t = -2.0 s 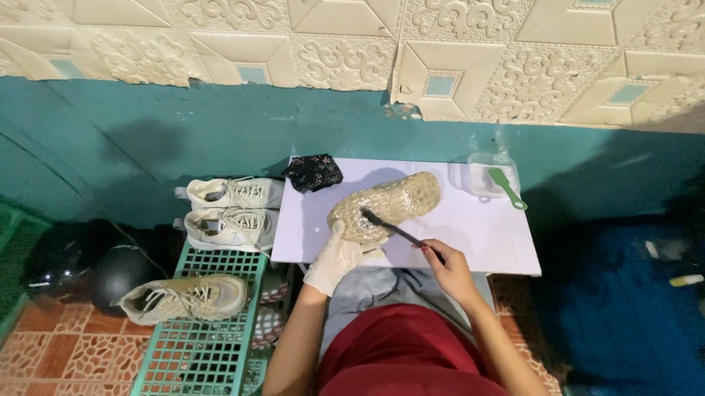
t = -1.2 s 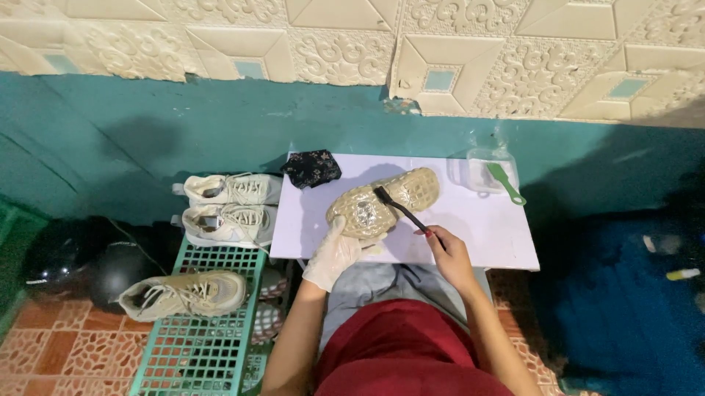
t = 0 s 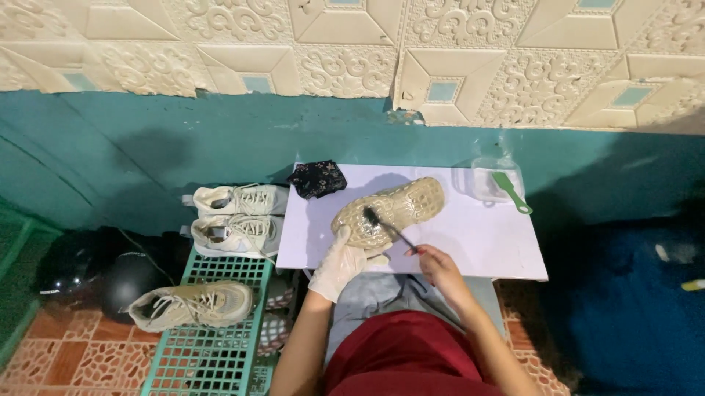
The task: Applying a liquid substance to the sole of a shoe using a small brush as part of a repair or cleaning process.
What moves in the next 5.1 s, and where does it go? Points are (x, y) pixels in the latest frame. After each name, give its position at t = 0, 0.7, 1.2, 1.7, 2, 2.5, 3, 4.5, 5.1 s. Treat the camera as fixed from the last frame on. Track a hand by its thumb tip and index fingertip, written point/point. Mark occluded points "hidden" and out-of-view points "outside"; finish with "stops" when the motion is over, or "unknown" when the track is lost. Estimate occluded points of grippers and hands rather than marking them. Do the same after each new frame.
black toothbrush: (394, 231) (423, 220) (431, 219) (495, 199) (495, 196) (502, 190) (446, 206) (433, 228) (434, 235)
right hand: (422, 256)/(411, 253) (446, 239)/(436, 236) (455, 237)/(445, 235) (501, 222)/(500, 209) (499, 212)/(497, 202) (509, 213)/(508, 198) (468, 232)/(458, 217) (452, 250)/(443, 246) (456, 248)/(448, 253)

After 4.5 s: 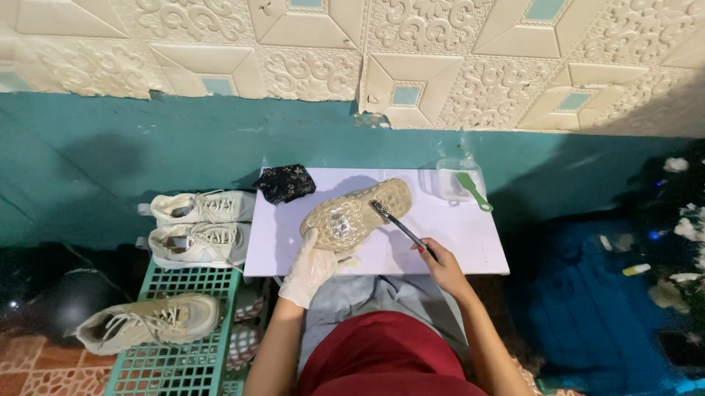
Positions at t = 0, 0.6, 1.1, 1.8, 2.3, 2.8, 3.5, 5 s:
right hand: (421, 248)/(412, 245) (425, 246)/(418, 251) (432, 243)/(426, 249) (426, 246)/(420, 251) (431, 246)/(427, 252) (425, 246)/(418, 251) (429, 245)/(422, 252) (433, 242)/(425, 249)

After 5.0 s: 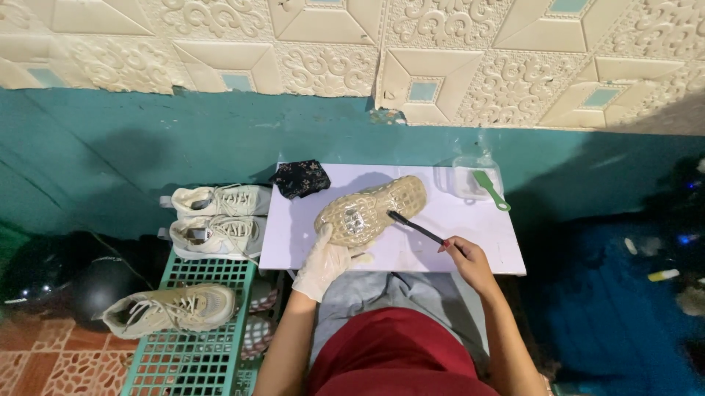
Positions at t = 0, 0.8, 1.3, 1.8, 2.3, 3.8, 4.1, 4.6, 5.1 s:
black toothbrush: (423, 231) (417, 228) (423, 224) (419, 224) (417, 198) (480, 192) (490, 177) (481, 197) (477, 203)
right hand: (447, 240)/(439, 246) (441, 240)/(435, 247) (446, 239)/(439, 245) (442, 238)/(435, 245) (435, 225)/(430, 233) (490, 207)/(488, 193) (503, 206)/(501, 190) (491, 229)/(488, 208) (481, 231)/(472, 223)

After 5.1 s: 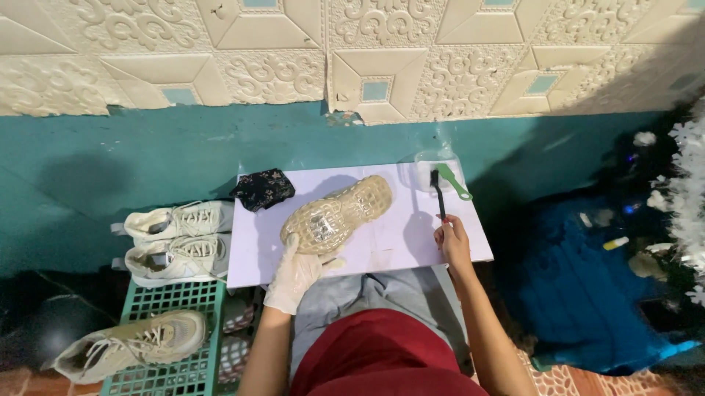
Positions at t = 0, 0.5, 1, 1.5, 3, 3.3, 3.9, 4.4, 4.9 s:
black toothbrush: (439, 197) (431, 197) (355, 231) (343, 237) (361, 242) (366, 245) (373, 250) (370, 256) (362, 252)
right hand: (446, 224)/(437, 216) (437, 227)/(429, 221) (377, 257)/(371, 261) (367, 260)/(359, 269) (388, 253)/(376, 245) (391, 253)/(381, 245) (395, 256)/(385, 247) (393, 258)/(382, 251) (386, 257)/(375, 247)

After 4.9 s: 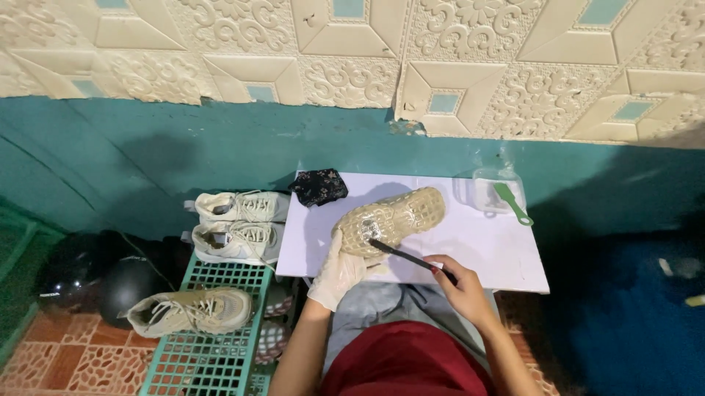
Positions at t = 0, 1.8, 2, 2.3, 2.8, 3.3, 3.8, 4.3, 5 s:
black toothbrush: (410, 259) (409, 251) (409, 248) (402, 252) (396, 265) (386, 252) (371, 248) (377, 246) (370, 260)
left hand: (333, 223)/(370, 225) (344, 241)/(375, 234) (339, 228)/(369, 225) (337, 228)/(367, 225) (338, 229)/(369, 225) (331, 224)/(371, 224) (325, 225)/(370, 222) (326, 226)/(370, 224) (328, 237)/(365, 235)
right hand: (434, 268)/(423, 256) (434, 267)/(427, 264) (430, 270)/(424, 270) (427, 270)/(418, 276) (423, 271)/(415, 276) (413, 261)/(405, 265) (397, 257)/(388, 254) (397, 261)/(389, 258) (394, 268)/(386, 267)

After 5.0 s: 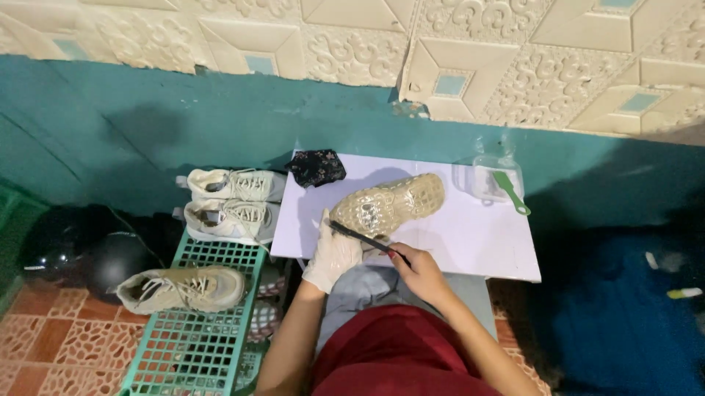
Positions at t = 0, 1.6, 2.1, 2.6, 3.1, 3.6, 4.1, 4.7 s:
black toothbrush: (368, 241) (366, 233) (354, 241) (362, 234) (414, 219) (493, 191) (493, 193) (524, 192)
left hand: (326, 217)/(363, 216) (342, 239)/(344, 235) (325, 197)/(364, 204) (329, 203)/(372, 206) (331, 208)/(370, 212) stops
right hand: (393, 250)/(384, 248) (387, 256)/(375, 261) (381, 256)/(371, 257) (385, 251)/(375, 253) (430, 245)/(418, 244) (500, 204)/(487, 197) (502, 200)/(486, 196) (533, 198)/(529, 209)

